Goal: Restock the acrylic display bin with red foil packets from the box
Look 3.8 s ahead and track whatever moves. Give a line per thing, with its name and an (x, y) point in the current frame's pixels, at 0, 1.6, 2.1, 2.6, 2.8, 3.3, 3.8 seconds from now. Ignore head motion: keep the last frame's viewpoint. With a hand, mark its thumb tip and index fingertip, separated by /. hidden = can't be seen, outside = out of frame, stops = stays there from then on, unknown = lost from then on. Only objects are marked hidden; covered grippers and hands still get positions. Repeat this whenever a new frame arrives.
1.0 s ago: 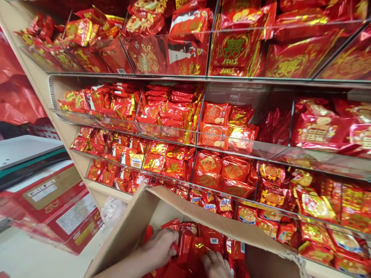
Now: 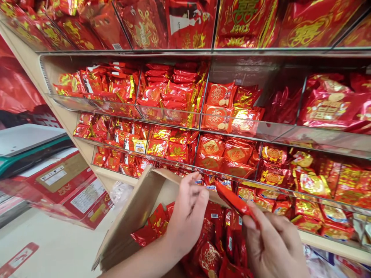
red foil biscuit packet: (233, 201) (218, 96) (220, 96) stops
red foil snack packet: hidden hidden hidden hidden (196, 222) (192, 225) (205, 227)
right hand: (245, 217)/(254, 202) (222, 103)/(233, 96) (225, 93)/(234, 92) (195, 242)/(193, 231) (199, 245)/(194, 234) (193, 266)/(190, 242) (214, 225)/(209, 224)

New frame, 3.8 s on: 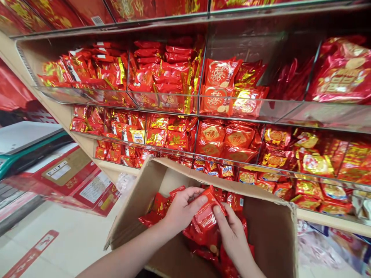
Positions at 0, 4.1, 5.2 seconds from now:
red and gold foil packet: hidden (213, 203) (224, 183)
left hand: (207, 198)/(208, 196) (217, 195)/(217, 180) (216, 170)/(212, 169)
right hand: (214, 208)/(209, 208) (223, 199)/(218, 190) (233, 191)/(237, 180)

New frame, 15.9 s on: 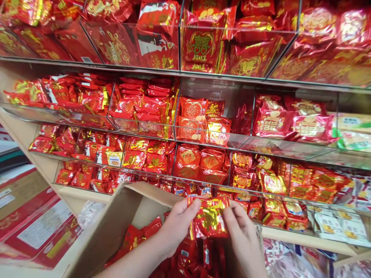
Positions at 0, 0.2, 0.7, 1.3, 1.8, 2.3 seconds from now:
red and gold foil packet: (209, 217) (210, 214) (265, 124) (259, 119) (175, 191) (158, 174)
left hand: (202, 200)/(210, 198) (197, 204)/(205, 203) (175, 204)/(179, 201) (150, 184)/(154, 179) (174, 189)/(182, 174) (158, 170)/(156, 164)
right hand: (221, 211)/(219, 207) (214, 222)/(219, 211) (265, 135)/(285, 110) (270, 116)/(287, 104) (194, 186)/(188, 181) (222, 124)/(217, 116)

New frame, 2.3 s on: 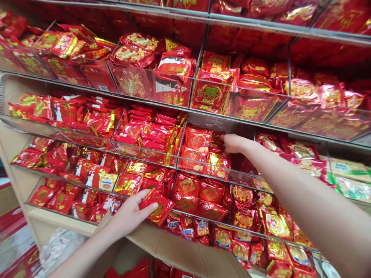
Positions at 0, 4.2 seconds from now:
red and gold foil packet: (157, 206) (251, 242)
left hand: (158, 202)/(155, 192) (177, 247)/(178, 235)
right hand: (225, 155)/(220, 145) (259, 253)/(263, 244)

